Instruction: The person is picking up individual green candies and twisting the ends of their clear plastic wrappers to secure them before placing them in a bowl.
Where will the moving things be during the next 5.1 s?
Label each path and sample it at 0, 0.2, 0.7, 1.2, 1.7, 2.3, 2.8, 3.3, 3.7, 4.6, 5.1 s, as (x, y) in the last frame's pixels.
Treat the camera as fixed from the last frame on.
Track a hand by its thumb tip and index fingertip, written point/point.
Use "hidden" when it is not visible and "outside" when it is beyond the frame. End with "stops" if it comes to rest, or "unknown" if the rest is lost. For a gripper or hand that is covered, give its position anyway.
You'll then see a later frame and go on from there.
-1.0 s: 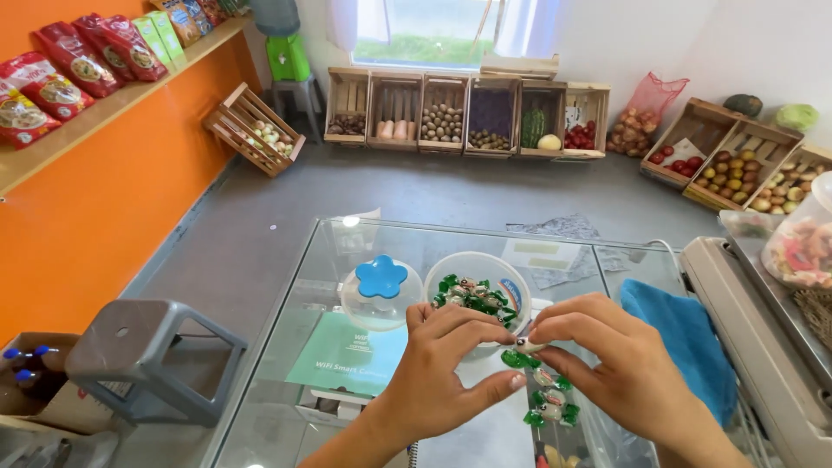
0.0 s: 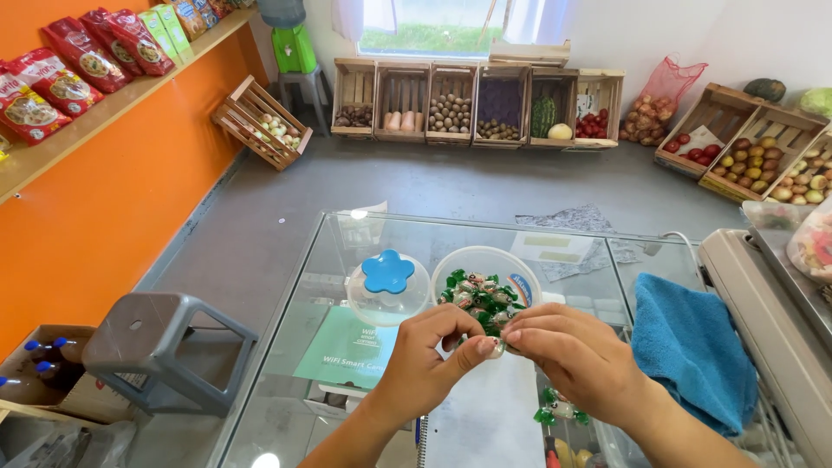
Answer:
green-wrapped candy: (559, 376) (559, 376) (559, 376) (556, 373) (546, 354) (486, 341) (496, 349) (491, 336) (519, 277) hidden hidden
green-wrapped candy: (558, 398) (558, 398) (558, 398) (558, 398) (558, 398) (558, 398) (558, 398) (558, 398) (558, 398) (563, 394) (573, 381)
left hand: (494, 340)/(484, 349) (501, 343)/(485, 333) (464, 299)/(459, 279) (473, 310)/(473, 299) (495, 339)/(483, 331) (481, 331)/(474, 342) (507, 357)/(495, 338) (482, 328)/(476, 342) (463, 311)/(443, 272) (469, 301)/(460, 281) (495, 334)/(484, 311)
right hand: (517, 349)/(511, 337) (518, 335)/(511, 327) (527, 291)/(514, 278) (551, 382)/(556, 368) (543, 371)/(543, 350) (503, 335)/(494, 346) (525, 327)/(503, 358) (503, 334)/(500, 340) (532, 278)/(536, 283) (568, 391)/(560, 372) (576, 386)/(570, 375)

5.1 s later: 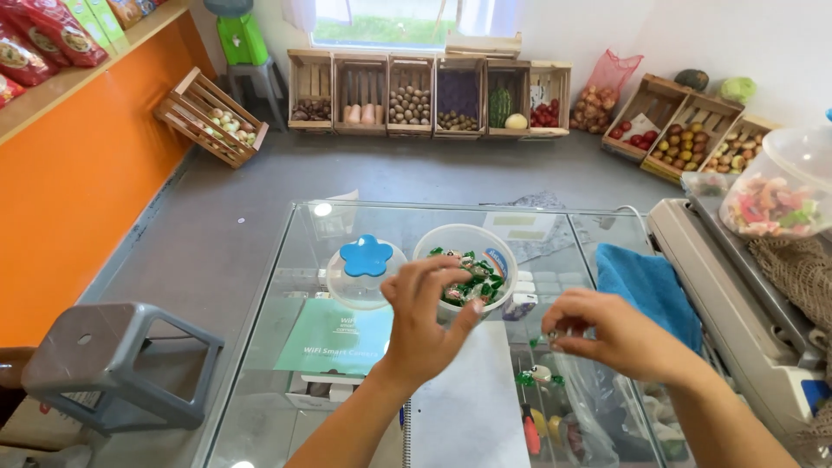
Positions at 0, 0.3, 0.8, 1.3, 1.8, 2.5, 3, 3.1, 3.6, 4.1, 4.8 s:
green-wrapped candy: (551, 339) (509, 304) (495, 306) (487, 296) (495, 305) hidden hidden hidden hidden hidden hidden
green-wrapped candy: (541, 376) (541, 376) (541, 376) (541, 376) (541, 376) (541, 376) (542, 372) (543, 373) (498, 314) (486, 305) (486, 296)
left hand: (480, 301)/(467, 281) (506, 328)/(492, 302) (485, 306)/(488, 316) (467, 295)/(470, 301) (481, 301)/(484, 307) (435, 270)/(436, 255) (448, 277)/(445, 259) (447, 278)/(446, 261) (492, 330)/(485, 308) (472, 300)/(476, 313) (480, 304)/(475, 300)
right hand: (552, 346)/(546, 336) (510, 318)/(506, 298) (497, 314)/(511, 316) (503, 305)/(513, 272) (503, 306)/(513, 249) (515, 248)/(511, 230) (545, 383)/(535, 363) (544, 379)/(537, 365) (503, 324)/(499, 309) (491, 319)/(498, 324) (504, 294)/(497, 287)

